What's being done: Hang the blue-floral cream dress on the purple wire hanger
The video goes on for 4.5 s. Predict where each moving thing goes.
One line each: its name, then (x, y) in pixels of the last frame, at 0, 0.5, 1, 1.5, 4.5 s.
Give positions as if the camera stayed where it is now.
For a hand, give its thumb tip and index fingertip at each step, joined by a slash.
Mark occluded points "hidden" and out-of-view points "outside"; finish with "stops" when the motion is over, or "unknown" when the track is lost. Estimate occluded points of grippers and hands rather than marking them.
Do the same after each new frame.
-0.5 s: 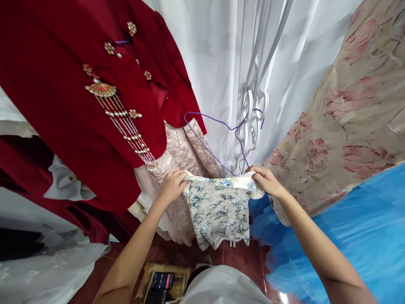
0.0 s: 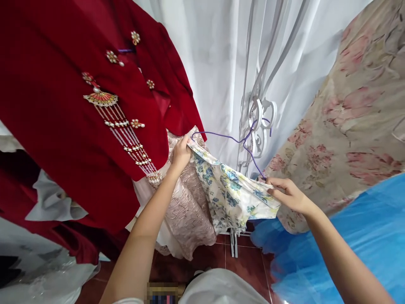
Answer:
blue-floral cream dress: (229, 194) (236, 189) (248, 199) (267, 214) (237, 203)
purple wire hanger: (235, 150) (241, 151) (248, 156) (246, 162) (264, 163)
left hand: (188, 146)/(193, 143) (193, 145)/(201, 144) (213, 150)/(217, 139) (209, 167)/(212, 167) (230, 239)/(230, 227)
right hand: (267, 190)/(276, 195) (272, 186)/(275, 185) (284, 188)/(278, 179) (309, 156)/(305, 164) (251, 227)/(250, 224)

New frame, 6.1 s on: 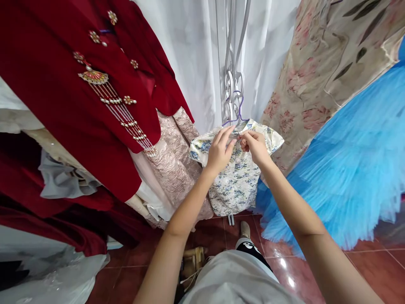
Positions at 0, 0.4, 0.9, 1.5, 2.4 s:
blue-floral cream dress: (234, 171) (231, 165) (230, 162) (226, 212) (263, 219)
left hand: (233, 143)/(237, 135) (230, 123)/(232, 126) (175, 138)/(178, 143) (236, 186)/(237, 190) (224, 216)/(232, 213)
right hand: (241, 134)/(241, 139) (233, 144)/(231, 150) (225, 173)/(226, 180) (230, 201)/(230, 207) (271, 191)/(270, 197)

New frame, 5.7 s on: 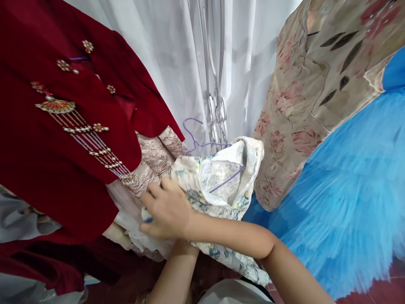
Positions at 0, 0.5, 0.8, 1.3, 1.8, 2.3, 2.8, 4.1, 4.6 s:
blue-floral cream dress: (218, 198) (220, 186) (217, 192) (215, 197) (221, 188) (222, 188) (221, 188) (223, 192) (236, 191)
right hand: (139, 221)/(147, 203) (227, 204)/(226, 201) (225, 205)/(226, 207) (216, 207)/(220, 212) (222, 216)/(225, 225) (216, 151)/(217, 160) (218, 160)/(222, 167) (209, 204)/(212, 201) (204, 212)/(198, 200)

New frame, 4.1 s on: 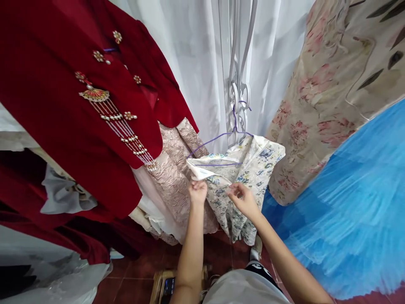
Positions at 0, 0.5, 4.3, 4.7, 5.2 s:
blue-floral cream dress: (240, 182) (253, 181) (234, 184) (229, 185) (241, 180)
right hand: (226, 192)/(228, 189) (220, 200)/(214, 189) (241, 197)/(241, 194) (237, 201)/(240, 211) (246, 181)/(248, 190)

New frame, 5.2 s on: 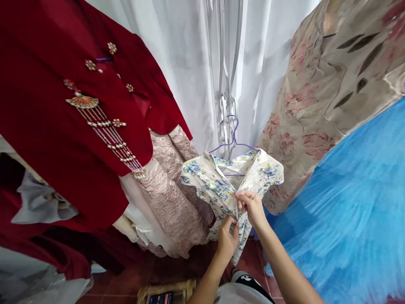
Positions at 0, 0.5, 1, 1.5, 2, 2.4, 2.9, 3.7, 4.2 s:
blue-floral cream dress: (230, 190) (235, 184) (245, 184) (231, 173) (230, 202) (238, 222) (249, 210) (216, 201) (214, 191)
left hand: (238, 222)/(238, 228) (246, 224)/(246, 227) (233, 154)/(234, 155) (189, 140)/(189, 142) (194, 180)/(193, 182) (244, 203)/(242, 197) (203, 193)/(202, 199) (190, 167)/(194, 163) (192, 158)/(197, 157)
right hand: (234, 192)/(236, 201) (236, 149)/(234, 158) (238, 155)/(238, 165) (229, 184)/(234, 191) (228, 200)/(227, 202) (247, 198)/(247, 201) (286, 187)/(284, 187) (239, 176)/(238, 179) (237, 177)/(234, 180)

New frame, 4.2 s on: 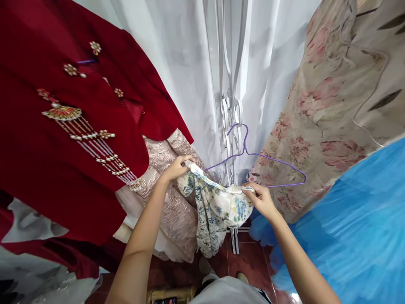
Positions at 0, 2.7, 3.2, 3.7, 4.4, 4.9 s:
blue-floral cream dress: (216, 207) (237, 205) (225, 198) (226, 195) (236, 210) (237, 215)
purple wire hanger: (248, 167) (246, 165) (232, 171) stops
left hand: (192, 169)/(198, 167) (226, 213)/(227, 210) (206, 224)/(196, 217) (235, 223)/(237, 221) (241, 237)/(239, 247) (233, 173)/(235, 177)
right hand: (243, 191)/(240, 193) (247, 226)/(251, 218) (235, 213)/(239, 221) (228, 211)/(232, 223) (235, 171)/(234, 179) (234, 183)/(236, 192)

